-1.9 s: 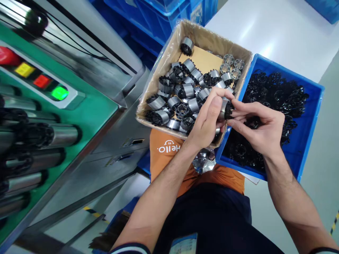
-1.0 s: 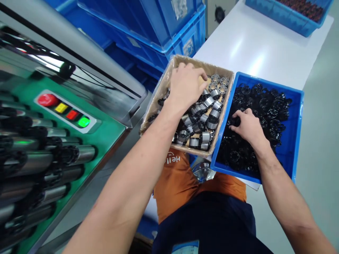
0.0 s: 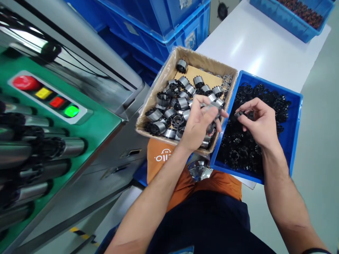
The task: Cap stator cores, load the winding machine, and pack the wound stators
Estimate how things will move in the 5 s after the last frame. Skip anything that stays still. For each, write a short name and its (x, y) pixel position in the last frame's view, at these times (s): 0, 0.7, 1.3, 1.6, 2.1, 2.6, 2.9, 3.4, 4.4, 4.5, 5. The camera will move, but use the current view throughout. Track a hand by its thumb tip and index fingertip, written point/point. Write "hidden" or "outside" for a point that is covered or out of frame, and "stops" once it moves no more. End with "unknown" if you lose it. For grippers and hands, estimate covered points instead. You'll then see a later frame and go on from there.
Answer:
steel stator core: (214, 109) (217, 118) (218, 122) (216, 118) (209, 120) (213, 116) (215, 117) (218, 119) (209, 76) stops
steel stator core: (210, 127) (212, 133) (209, 135) (207, 136) (205, 138) (210, 133) (210, 133) (209, 129) (205, 120) (208, 122) (209, 125)
black plastic end cap: (240, 115) (224, 118) (222, 122) (222, 117) (229, 117) (222, 116) (221, 117) (223, 120) (207, 75) stops
left hand: (215, 106)/(214, 106) (212, 115)/(221, 108) (218, 121)/(225, 112) (217, 122)/(226, 117) (196, 105)/(216, 115) (210, 113)/(221, 108) (212, 114)/(224, 112) (217, 118)/(228, 114) (198, 108)/(215, 119) (204, 113)/(218, 113) (209, 123)/(221, 111)
right hand: (236, 116)/(239, 111) (216, 130)/(223, 112) (215, 135)/(220, 119) (216, 133)/(221, 116) (226, 125)/(233, 118) (217, 125)/(225, 122) (216, 125)/(223, 124) (222, 121)/(223, 122) (221, 121)/(224, 116) (217, 123)/(216, 118) (218, 121)/(215, 121)

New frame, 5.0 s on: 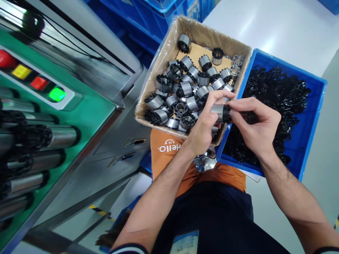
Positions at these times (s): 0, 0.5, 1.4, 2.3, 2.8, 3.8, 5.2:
steel stator core: (218, 114) (217, 111) (216, 107) (219, 110) hidden hidden hidden
black plastic end cap: (227, 114) (226, 114) (231, 102) (229, 113) hidden hidden hidden
right hand: (229, 109)/(225, 109) (227, 111)/(224, 111) (225, 119)/(234, 95) (219, 121)/(226, 104) (240, 117)/(241, 106) (242, 100)/(245, 96) (251, 146)/(253, 131)

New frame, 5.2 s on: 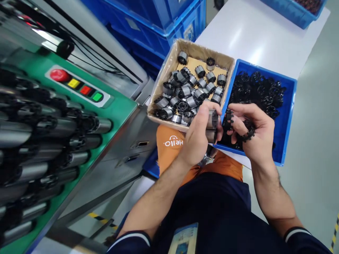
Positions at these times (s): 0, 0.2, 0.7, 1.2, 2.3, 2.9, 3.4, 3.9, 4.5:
steel stator core: (212, 119) (207, 122) (206, 126) (205, 133) (195, 143) (195, 158) (200, 158) hidden hidden
steel stator core: (210, 135) (206, 140) hidden hidden hidden (194, 141) (203, 140) hidden hidden
black plastic end cap: (228, 121) (216, 123) (211, 128) (210, 134) (202, 140) hidden hidden hidden hidden
black plastic end cap: (247, 130) (237, 133) (229, 136) (229, 140) (225, 135) (213, 143) (211, 140) hidden hidden
left hand: (205, 99)/(220, 114) (203, 107)/(219, 114) (199, 109)/(223, 116) (197, 116)/(215, 130) (216, 141)/(214, 134) (192, 130)/(208, 133) (198, 131)/(213, 130) unknown
right hand: (227, 117)/(229, 110) (217, 120)/(220, 117) (217, 122)/(210, 124) (217, 129)/(210, 134) (212, 135)/(222, 137) (214, 139)/(208, 134) (213, 135)/(206, 134) (222, 128)/(220, 117) (240, 128)/(236, 122)

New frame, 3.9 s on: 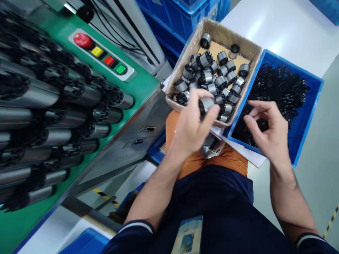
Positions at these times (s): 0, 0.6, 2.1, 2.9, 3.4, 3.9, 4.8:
steel stator core: hidden (204, 109) hidden outside hidden hidden (148, 174)
black plastic end cap: hidden (255, 122) hidden hidden hidden hidden (161, 170)
right hand: (244, 120)/(244, 108) (253, 124)/(250, 119) unknown

